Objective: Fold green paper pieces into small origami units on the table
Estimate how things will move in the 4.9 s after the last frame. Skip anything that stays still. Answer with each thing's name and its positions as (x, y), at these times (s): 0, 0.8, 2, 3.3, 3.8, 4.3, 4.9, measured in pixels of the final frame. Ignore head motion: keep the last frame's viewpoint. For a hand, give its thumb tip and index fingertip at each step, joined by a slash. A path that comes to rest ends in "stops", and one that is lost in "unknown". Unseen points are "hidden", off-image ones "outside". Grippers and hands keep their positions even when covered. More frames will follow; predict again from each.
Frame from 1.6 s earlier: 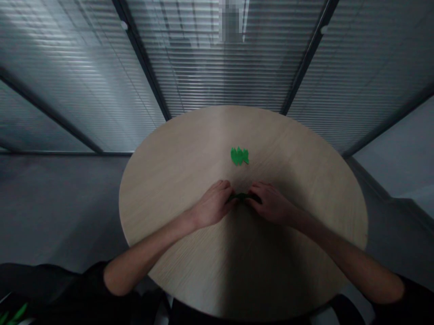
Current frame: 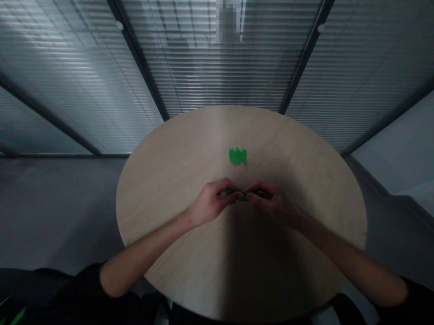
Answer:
left hand: (242, 195)/(242, 196) (243, 194)/(242, 197) (241, 187)/(243, 196) (244, 192)/(240, 197) (244, 192)/(239, 197) (241, 201)/(246, 193) (242, 208)/(244, 206)

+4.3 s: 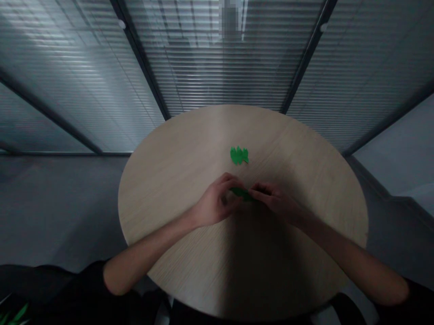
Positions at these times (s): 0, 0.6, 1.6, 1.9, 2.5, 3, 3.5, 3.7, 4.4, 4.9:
green origami paper: (244, 194) (244, 200) (245, 203) (245, 202) (244, 200) stops
left hand: (242, 201)/(247, 192) (243, 208)/(244, 206) (241, 206)/(244, 206) (240, 205)/(245, 205) (240, 204)/(241, 207) (240, 203)/(239, 207) (240, 204)/(238, 208) (240, 203)/(239, 208) (239, 203)/(238, 207) (239, 201)/(239, 198)
right hand: (247, 192)/(248, 199) (249, 200)/(246, 199) (250, 205)/(244, 203) (250, 204)/(246, 203) (251, 204)/(248, 205) (248, 203)/(250, 205) stops

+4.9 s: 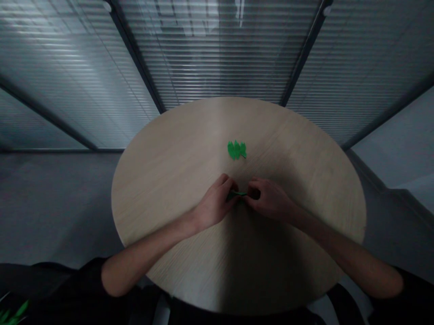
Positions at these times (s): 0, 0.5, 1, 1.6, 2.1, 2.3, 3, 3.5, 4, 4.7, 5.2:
left hand: (237, 196)/(237, 194) (236, 196)/(237, 195) (237, 197)/(237, 195) (236, 199)/(242, 197) (241, 195)/(238, 193) (239, 188)/(241, 188) (241, 194)/(238, 195) (241, 195)/(238, 194) (233, 177)/(238, 191) (240, 198)/(241, 196) (236, 203)/(234, 201)
right hand: (247, 197)/(253, 199) (252, 198)/(257, 200) (247, 196)/(255, 198) (248, 199)/(245, 196) (247, 189)/(245, 196) (247, 187)/(247, 196) (248, 187)/(249, 197) (249, 180)/(250, 197) (247, 194)/(248, 196) (246, 198)/(246, 199) (246, 202)/(245, 202)

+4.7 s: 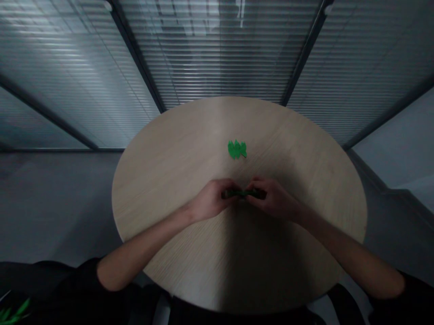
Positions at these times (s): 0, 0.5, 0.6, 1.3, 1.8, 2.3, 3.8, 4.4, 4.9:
left hand: (240, 198)/(241, 196) (236, 202)/(235, 201) (235, 201)/(233, 200) (234, 198)/(232, 201) (235, 198)/(232, 201) (243, 198)/(242, 189) stops
right hand: (246, 198)/(246, 199) (246, 201)/(245, 201) (246, 200)/(246, 201) (246, 200)/(248, 201) (244, 200)/(248, 200) (248, 196)/(245, 196) (249, 193)/(248, 195) stops

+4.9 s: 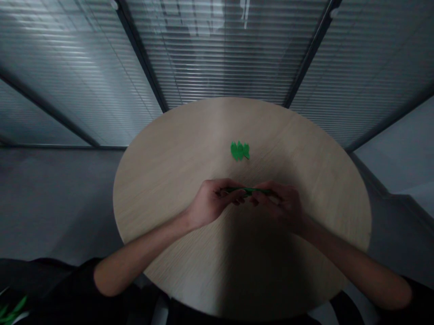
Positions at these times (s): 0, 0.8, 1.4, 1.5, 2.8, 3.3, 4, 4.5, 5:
left hand: (244, 193)/(247, 193) (246, 195)/(248, 195) (243, 192)/(247, 193) (242, 193)/(247, 193) (244, 190)/(247, 196) (242, 184)/(245, 192) (243, 190)/(243, 187) (242, 198)/(251, 193) (243, 202)/(251, 194)

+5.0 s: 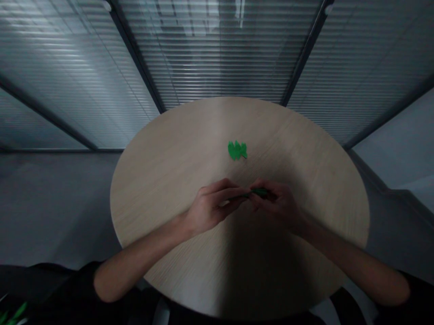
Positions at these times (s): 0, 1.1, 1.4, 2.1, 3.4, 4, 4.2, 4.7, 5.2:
green origami paper: (254, 191) (252, 191) (247, 192) (249, 192) (247, 193) (243, 184) (242, 183) (244, 187) (244, 187)
left hand: (242, 201)/(249, 193) (243, 197)/(248, 193) (244, 195)/(244, 191) (244, 195)/(245, 194) (242, 190)/(241, 192) (244, 189)/(241, 189) (243, 187)/(243, 188) (242, 188)/(237, 186) (242, 189)/(237, 192)
right hand: (247, 196)/(248, 197) (247, 195)/(246, 196) (248, 195)/(248, 197) (249, 196)/(248, 196) (251, 188)/(249, 194) (251, 185)/(248, 189) (250, 186)/(246, 190) (247, 190)/(246, 187) (247, 191)/(246, 187)

